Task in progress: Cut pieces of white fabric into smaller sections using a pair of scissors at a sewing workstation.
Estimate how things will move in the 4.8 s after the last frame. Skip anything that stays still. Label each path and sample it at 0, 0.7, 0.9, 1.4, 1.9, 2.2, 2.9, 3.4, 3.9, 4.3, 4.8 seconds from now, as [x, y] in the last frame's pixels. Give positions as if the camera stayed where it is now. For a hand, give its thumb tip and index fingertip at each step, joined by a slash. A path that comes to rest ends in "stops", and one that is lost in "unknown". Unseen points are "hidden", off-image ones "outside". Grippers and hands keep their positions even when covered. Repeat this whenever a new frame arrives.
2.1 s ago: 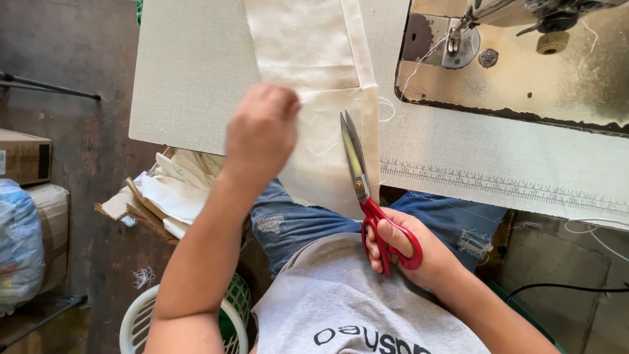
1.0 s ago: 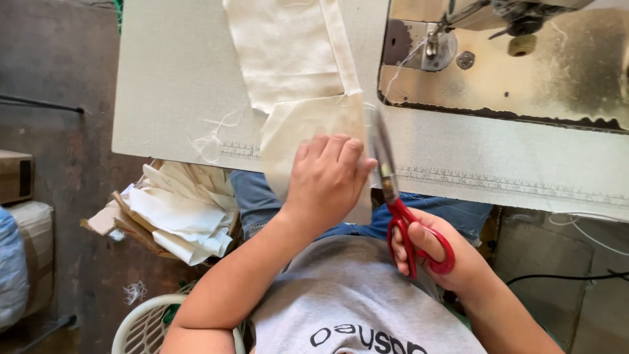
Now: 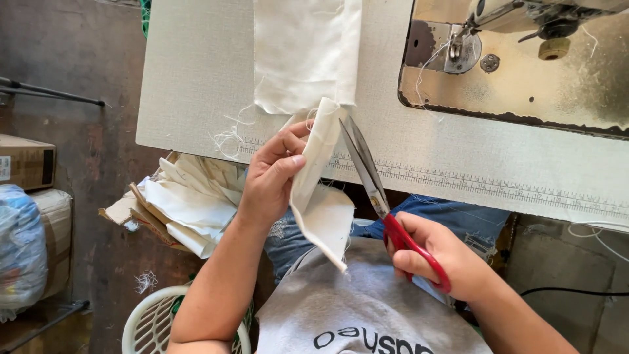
red-handled scissors: [384, 212] [377, 190] [446, 168] [474, 188] [459, 173] [407, 224] [473, 171] [470, 161] [480, 147] [473, 211] [498, 185]
white hemmed fabric piece: [320, 187] [307, 198] [296, 158] [325, 166] [324, 164] [325, 149] [582, 149] stops
white hemmed fabric piece: [306, 51] [306, 51] [306, 51] [360, 56] [349, 50] [288, 25] [310, 156] [333, 155] [335, 150] [392, 137] [502, 96]
white hemmed fabric piece: hidden hidden hidden hidden hidden hidden [402, 5] [428, 42] [398, 23] [329, 14] [362, 171]
left hand: [302, 161]/[303, 165] [288, 167]/[284, 171] [352, 182]/[335, 175] [379, 175]/[384, 103] [384, 167]/[378, 84] [365, 41]/[332, 2] [362, 104]/[362, 37] [375, 173]/[389, 104] [385, 132]/[362, 56] [331, 48]/[319, 41] [347, 192]/[325, 183]
right hand: [393, 257]/[393, 252] [382, 234]/[380, 230] [460, 219]/[443, 218] [486, 224]/[523, 222] [474, 216]/[521, 204] [421, 264]/[443, 261] [479, 212]/[504, 213] [495, 198]/[529, 191] [501, 191]/[536, 189] [480, 251]/[498, 261] [507, 228]/[531, 230]

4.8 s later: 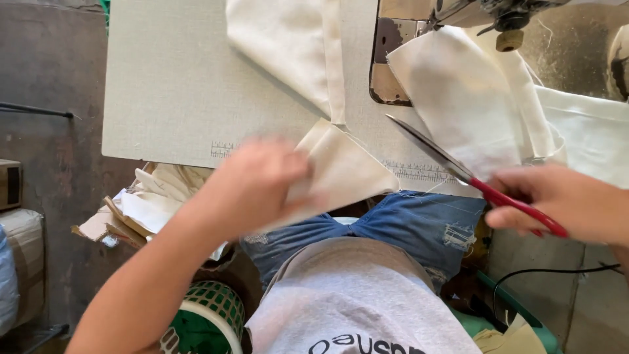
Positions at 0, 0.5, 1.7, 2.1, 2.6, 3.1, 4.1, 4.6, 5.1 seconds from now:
red-handled scissors: [469, 178] [424, 155] [499, 166] [443, 159] [427, 150] [437, 136] [443, 171] [432, 165] [436, 161]
white hemmed fabric piece: [339, 172] [320, 158] [461, 83] [480, 34] stops
white hemmed fabric piece: [290, 47] [308, 38] [244, 33] [276, 150] [298, 155] [309, 160] [491, 107] stops
white hemmed fabric piece: hidden hidden hidden [275, 14] [316, 44] [294, 39] [303, 158] stops
white hemmed fabric piece: hidden hidden hidden hidden hidden hidden [303, 35] [325, 46] [317, 42]
left hand: [324, 194]/[303, 186] [351, 151]/[346, 76] [269, 87]/[263, 98] [312, 93]/[311, 42] [342, 161]/[343, 75] [352, 144]/[325, 47] [348, 145]/[342, 82] [348, 156]/[362, 94] [353, 144]/[357, 72]
right hand: [480, 219]/[502, 219] [441, 187]/[475, 177] [508, 191]/[501, 213] [457, 194]/[479, 197] [449, 182]/[479, 171] [452, 180]/[482, 173] [454, 209]/[484, 201] [445, 201]/[484, 194] [448, 202]/[484, 195]

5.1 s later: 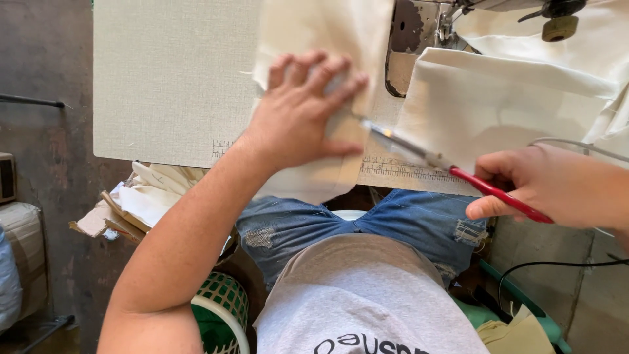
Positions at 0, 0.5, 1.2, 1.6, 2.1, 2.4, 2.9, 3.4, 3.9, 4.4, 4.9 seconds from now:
red-handled scissors: [449, 168] [480, 192] [443, 180] [423, 172] [406, 211] [527, 180] [437, 144] [422, 143] [479, 182] [506, 211] [404, 159]
white hemmed fabric piece: [310, 169] [405, 110] [513, 88] [513, 88] [513, 88] [513, 88] [513, 88] [513, 88] hidden hidden hidden
white hemmed fabric piece: [322, 41] [224, 22] [294, 168] [289, 179] [338, 157] [481, 105] [450, 118] [450, 118] [450, 118] hidden hidden
white hemmed fabric piece: hidden hidden [317, 36] [333, 39] [236, 17] [251, 100] [285, 162] [286, 161] [397, 134] [471, 115] [445, 98]
white hemmed fabric piece: hidden hidden hidden hidden hidden outside [380, 15] [369, 18] [310, 27] [315, 189] [302, 181]
white hemmed fabric piece: hidden hidden hidden hidden hidden hidden hidden hidden hidden [258, 44] [282, 34]
left hand: [362, 153]/[367, 75] [275, 57]/[284, 56] [345, 159]/[345, 92] [347, 163]/[356, 98] [333, 59]/[279, 4] [273, 177]/[274, 167] [337, 147]/[340, 72] [340, 156]/[339, 71] [251, 75]/[267, 66] [307, 165]/[284, 121] [322, 149]/[313, 84]
right hand: [461, 213]/[500, 206] [487, 226]/[490, 240] [459, 215]/[482, 218] [438, 210]/[477, 199] [419, 251]/[446, 248] [530, 229]/[532, 231] [455, 175]/[487, 178] [440, 184]/[479, 173] [488, 215]/[493, 216] [522, 262]/[548, 248] [418, 192]/[458, 188]

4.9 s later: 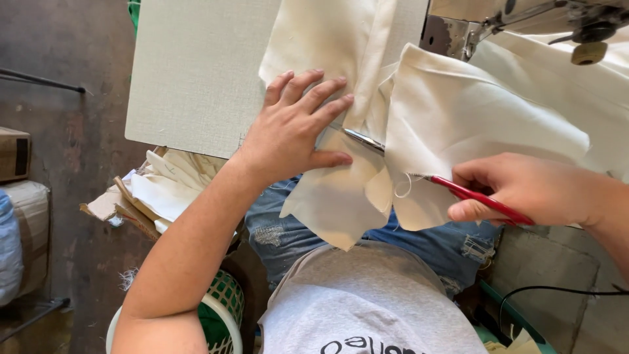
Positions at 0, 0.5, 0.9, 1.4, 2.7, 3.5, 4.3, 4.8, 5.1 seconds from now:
red-handled scissors: [430, 178] [424, 214] [536, 238] [441, 190] [481, 172] [524, 162] [447, 196] [443, 183] [474, 229]
white hemmed fabric piece: [477, 123] [498, 110] hidden hidden hidden hidden hidden hidden hidden
white hemmed fabric piece: [334, 192] [345, 143] [530, 110] [540, 105] [540, 105] hidden hidden hidden hidden
white hemmed fabric piece: [324, 49] [273, 9] [278, 107] [307, 165] [380, 111] [541, 94] [532, 110] stops
white hemmed fabric piece: hidden hidden [298, 11] [312, 48] [268, 43] [349, 187] [327, 179] [373, 120] [399, 132]
white hemmed fabric piece: hidden hidden hidden hidden hidden [317, 71] [352, 70] [245, 40] [256, 170]
left hand: [350, 162]/[348, 99] [366, 67]/[314, 6] [294, 174]/[297, 163] [339, 155]/[334, 96] [276, 85]/[282, 90] [370, 173]/[355, 119] [369, 188]/[391, 122] [327, 58]/[301, 10] [271, 234]/[266, 243]
right hand: [443, 212]/[483, 211] [433, 254]/[462, 257] [539, 287]/[561, 295] [454, 227]/[482, 227] [491, 199]/[482, 198] [524, 185]/[534, 214] [459, 240]/[504, 229] [444, 217]/[451, 223] [488, 280]/[519, 280]

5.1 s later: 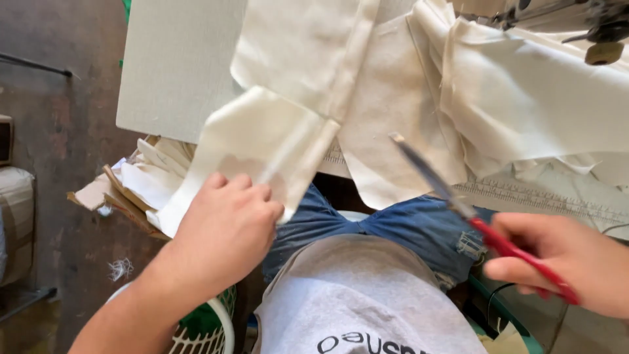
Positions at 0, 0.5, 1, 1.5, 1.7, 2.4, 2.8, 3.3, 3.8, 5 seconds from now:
red-handled scissors: [472, 218] [508, 170] [415, 181] [410, 161] [436, 140] [395, 167] [468, 155] [441, 151] [627, 97] [464, 161]
white hemmed fabric piece: [536, 98] [581, 94] [547, 84] [547, 84] [547, 84] [547, 84] [547, 84] [570, 88] outside hidden
white hemmed fabric piece: [401, 118] [427, 55] [408, 101] [408, 101] [423, 107] [411, 97] [411, 97] [488, 130] hidden hidden
white hemmed fabric piece: [254, 152] [245, 138] [269, 136] [270, 148] [271, 137] [304, 126] [375, 35] [374, 49] hidden hidden
white hemmed fabric piece: [305, 49] outside [310, 21] [310, 27] [244, 5] [220, 1] [224, 33] [219, 42] [226, 41] [336, 150]
white hemmed fabric piece: hidden hidden hidden hidden hidden hidden hidden outside outside [384, 22]
left hand: [268, 219]/[262, 228] [309, 96]/[310, 47] [338, 140]/[349, 76] [338, 154]/[350, 80] [326, 58]/outside [320, 23]/outside [250, 98]/[252, 88] [268, 94]/[266, 91] [268, 97]/[267, 99] [384, 170]/[406, 74]
right hand: [484, 268]/[514, 268] [506, 196]/[519, 227] [430, 221]/[457, 218] [421, 204]/[461, 191] [447, 172]/[466, 178] [415, 198]/[427, 204] [473, 192]/[482, 206] [438, 178]/[444, 202] outside/[592, 110] [483, 203]/[521, 188]

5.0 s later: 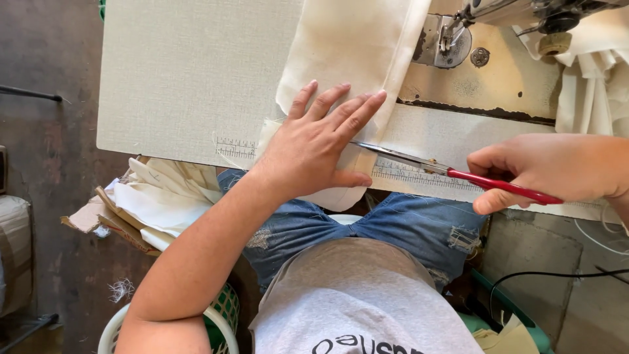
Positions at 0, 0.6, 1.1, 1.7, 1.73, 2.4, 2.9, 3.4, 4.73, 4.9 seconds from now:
red-handled scissors: [446, 171] [540, 191] [468, 185] [435, 188] [433, 188] [526, 176] [497, 173] [479, 198] [553, 199] [483, 209]
white hemmed fabric piece: [319, 172] [497, 121] [445, 152] [474, 104] [474, 104] [474, 104] [474, 104] hidden hidden hidden
white hemmed fabric piece: [354, 51] [248, 56] [292, 159] [298, 174] [299, 176] [403, 133] [449, 140] [524, 81] stops
white hemmed fabric piece: hidden hidden [291, 36] [340, 67] [341, 68] [251, 34] [275, 43] [305, 213] [476, 126] [467, 132]
white hemmed fabric piece: hidden hidden hidden hidden hidden hidden hidden [315, 59] [275, 161] [285, 166]
left hand: [370, 186]/[380, 96] [262, 108]/[269, 116] [346, 136]/[331, 69] [356, 189]/[366, 105] [356, 189]/[365, 105] [286, 52]/[285, 11] [310, 101]/[299, 63] [354, 167]/[342, 96] [322, 232]/[298, 206] [338, 136]/[327, 69]
right hand: [467, 211]/[502, 194] [545, 217]/[550, 243] [490, 220]/[503, 219] [456, 229]/[493, 210] [454, 228]/[492, 210] [534, 214]/[535, 214] [510, 206]/[509, 207] [493, 241]/[528, 228] [561, 252]/[580, 236] [497, 255]/[528, 239]

